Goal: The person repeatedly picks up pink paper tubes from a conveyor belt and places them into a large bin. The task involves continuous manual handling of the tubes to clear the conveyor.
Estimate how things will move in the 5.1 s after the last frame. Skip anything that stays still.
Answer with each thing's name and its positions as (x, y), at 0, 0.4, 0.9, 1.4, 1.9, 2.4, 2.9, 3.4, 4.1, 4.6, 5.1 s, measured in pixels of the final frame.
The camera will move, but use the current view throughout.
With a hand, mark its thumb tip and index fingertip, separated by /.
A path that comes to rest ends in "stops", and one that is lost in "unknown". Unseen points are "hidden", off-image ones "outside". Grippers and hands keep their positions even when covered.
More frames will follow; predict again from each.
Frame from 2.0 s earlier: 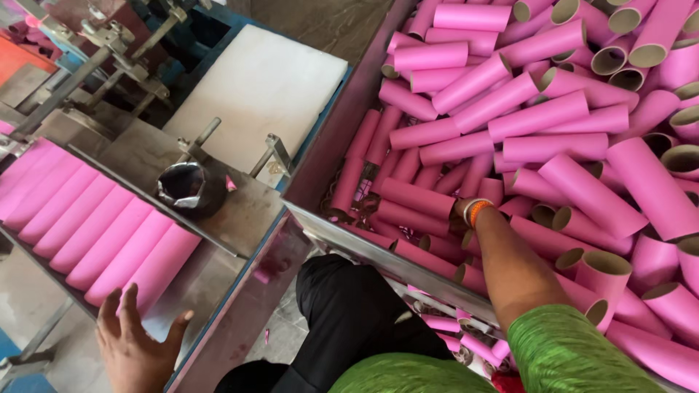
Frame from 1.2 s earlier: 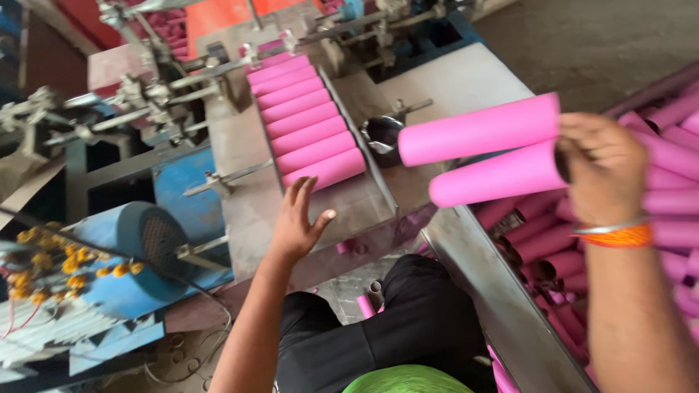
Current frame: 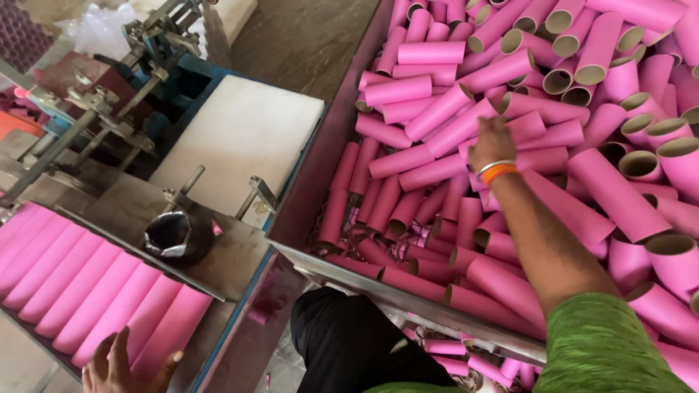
pair of pink paper tubes: (158, 327) (157, 313) (149, 310) (133, 304) (66, 291) stops
pair of pink paper tubes: (459, 147) (459, 147) (457, 151) (335, 160) (153, 318) (157, 322) (153, 320) (132, 309) (125, 311) (105, 311) (83, 312)
pair of pink paper tubes: hidden hidden hidden hidden hidden hidden (423, 203) (411, 190) (410, 184) (414, 185) (212, 224)
left hand: (180, 347)/(126, 329) (183, 339)/(135, 323) (176, 340)/(125, 326) (165, 338)/(110, 326) (176, 361)/(82, 335) (181, 362)/(121, 330) (170, 353)/(109, 330) (168, 351)/(109, 328) (164, 355)/(105, 334) (162, 355)/(101, 334) (152, 350)/(86, 333)
right hand: (471, 141)/(480, 113) (535, 107)/(539, 89) (473, 136)/(472, 115) (393, 123)/(387, 93) (167, 272)/(155, 256) (345, 200)/(345, 193) (434, 198)/(426, 178) (400, 188)/(391, 180) (409, 176)/(397, 164) (398, 179)/(398, 178) (240, 186)/(230, 164)

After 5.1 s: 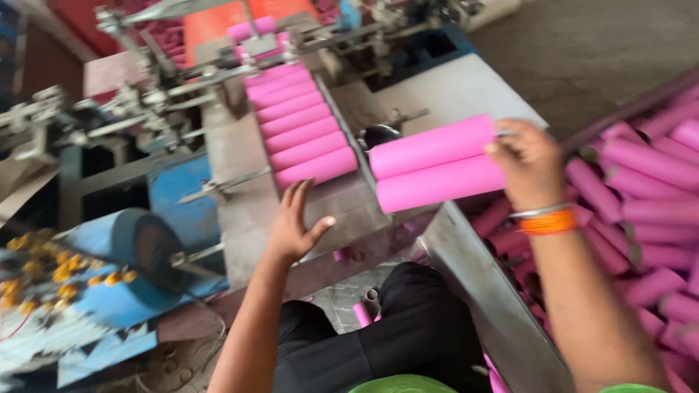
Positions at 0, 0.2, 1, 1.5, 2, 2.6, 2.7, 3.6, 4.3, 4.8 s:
pair of pink paper tubes: (315, 162) (306, 137) stops
pair of pink paper tubes: (437, 163) (349, 193) (314, 197) (313, 179) (316, 177) (308, 158) (310, 158) (311, 132) stops
pair of pink paper tubes: hidden hidden outside outside outside (574, 257) (493, 183) (350, 197) (355, 176) (364, 173)
pair of pink paper tubes: hidden hidden hidden hidden hidden hidden hidden hidden (536, 339) (562, 294)
left hand: (336, 221)/(308, 177) (346, 234)/(317, 173) (318, 234)/(298, 193) (312, 223)/(293, 188) (327, 223)/(305, 181) (335, 223)/(309, 180) (335, 223)/(308, 172) (337, 238)/(321, 179) (318, 222)/(303, 181) (324, 219)/(308, 174)
right hand: (488, 149)/(496, 126) (374, 171)/(373, 162) (596, 355)/(594, 336) outside/(595, 369) (619, 326)/(614, 324) (614, 223)/(601, 198) (547, 166)/(547, 138) (459, 173)/(458, 163) (521, 322)/(514, 305) (576, 271)/(569, 261)

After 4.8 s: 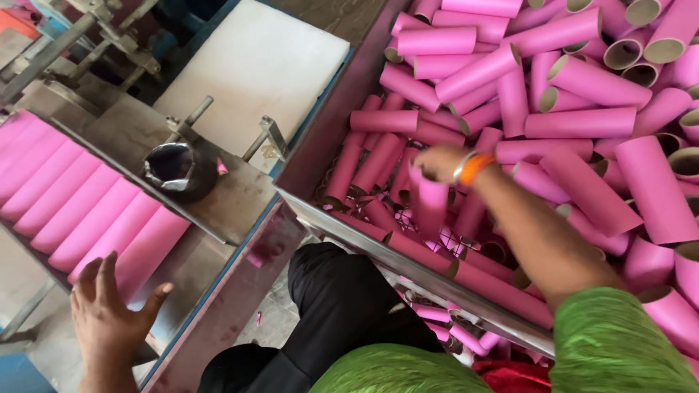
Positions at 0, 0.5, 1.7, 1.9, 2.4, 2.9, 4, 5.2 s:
pair of pink paper tubes: (137, 242) (127, 236) (33, 178) stops
pair of pink paper tubes: (428, 200) (238, 207) (149, 264) (144, 254) (127, 240) (127, 241) (89, 251) (44, 203)
pair of pink paper tubes: hidden hidden hidden hidden (435, 206) (451, 207) (338, 114) (130, 242)
left hand: (169, 286)/(111, 257) (153, 300)/(101, 274) (174, 293)/(110, 262) (173, 292)/(110, 261) (170, 290)/(106, 259) (168, 290)/(106, 260) (161, 292)/(91, 272) (177, 290)/(113, 258)
right hand: (427, 175)/(419, 169) (262, 166)/(249, 159) (394, 181)/(386, 168) (433, 174)/(427, 157) (423, 187)/(433, 164) (456, 228)/(435, 202) (367, 101)/(347, 99) (369, 179)/(358, 166)

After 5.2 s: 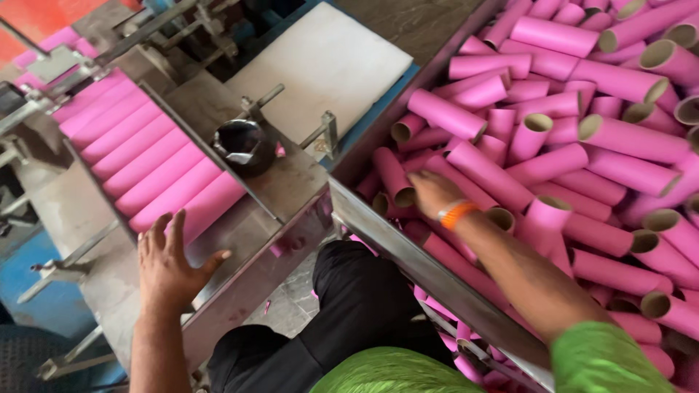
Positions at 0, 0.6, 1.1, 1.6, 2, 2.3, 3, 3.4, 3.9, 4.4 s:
pair of pink paper tubes: (194, 200) (198, 200) (182, 191) (152, 195) (145, 168) stops
pair of pink paper tubes: (475, 180) (475, 188) (470, 191) (316, 171) (232, 214) (217, 218) (191, 196) (200, 197) (187, 191) (166, 188)
pair of pink paper tubes: hidden hidden hidden hidden hidden hidden (460, 195) (456, 194) (428, 180) (449, 178)
left hand: (225, 252)/(178, 211) (221, 249)/(176, 209) (221, 247)/(176, 208) (205, 257)/(161, 217) (241, 254)/(194, 198) (233, 256)/(185, 207) (220, 249)/(176, 208) (226, 246)/(179, 206) (227, 245)/(177, 207) (225, 245)/(173, 211)
right hand: (413, 186)/(404, 172) (513, 225)/(502, 217) (504, 220)/(494, 211) (366, 143)/(355, 130) (265, 177)/(245, 175) (417, 165)/(412, 152) (503, 214)/(500, 203) (501, 195)/(500, 190) (470, 177)/(468, 172) (463, 146)/(459, 144)

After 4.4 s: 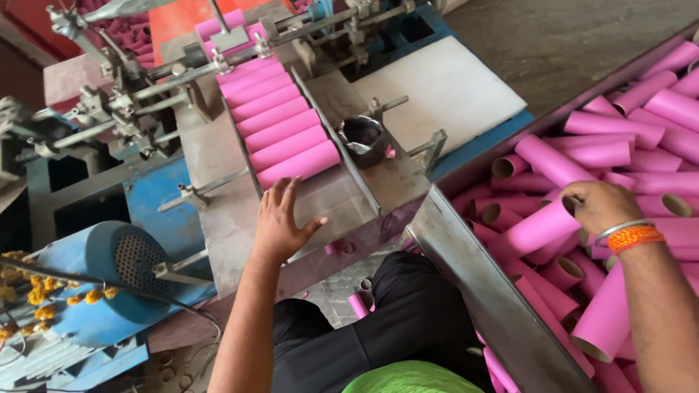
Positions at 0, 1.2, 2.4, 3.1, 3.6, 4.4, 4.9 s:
pair of pink paper tubes: (293, 156) (286, 116) stops
pair of pink paper tubes: (541, 231) (319, 193) (298, 170) (293, 132) stops
pair of pink paper tubes: hidden hidden (526, 219) (326, 195) (309, 194) (297, 174) (299, 176)
pair of pink paper tubes: hidden hidden hidden hidden (642, 228) (643, 235) (671, 222)
left hand: (326, 219)/(296, 176) (324, 229)/(299, 175) (322, 210)/(291, 173) (324, 232)/(292, 178) (319, 230)/(297, 178) (312, 223)/(291, 183) (313, 222)/(292, 182)
right hand: (571, 204)/(567, 201) (526, 212)/(524, 208) (563, 203)/(556, 194) (352, 172)/(354, 166) (624, 260)/(630, 247) (687, 261)/(688, 251) outside

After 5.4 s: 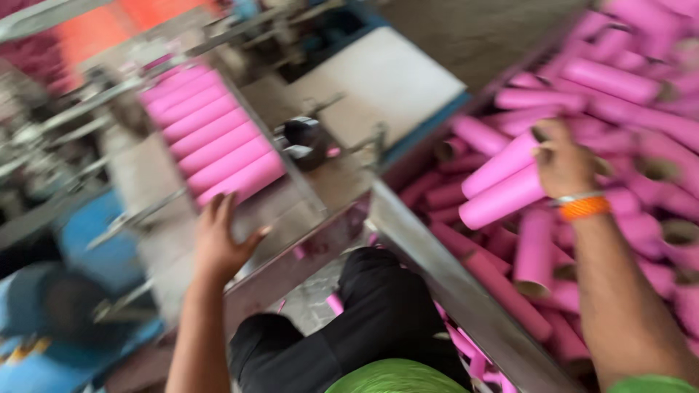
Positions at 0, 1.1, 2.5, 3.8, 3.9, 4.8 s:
pair of pink paper tubes: (237, 172) (220, 134) stops
pair of pink paper tubes: (505, 181) (264, 199) (249, 187) (226, 154) stops
pair of pink paper tubes: hidden (526, 226) (466, 142) (265, 196) (267, 197) (241, 186)
pair of pink paper tubes: hidden hidden hidden (468, 232) (466, 231) (494, 141)
right hand: (539, 147)/(543, 122) (527, 204)/(535, 186) (515, 117)/(509, 85) (479, 226)/(467, 215) (472, 225)/(455, 210) (541, 124)/(547, 106)

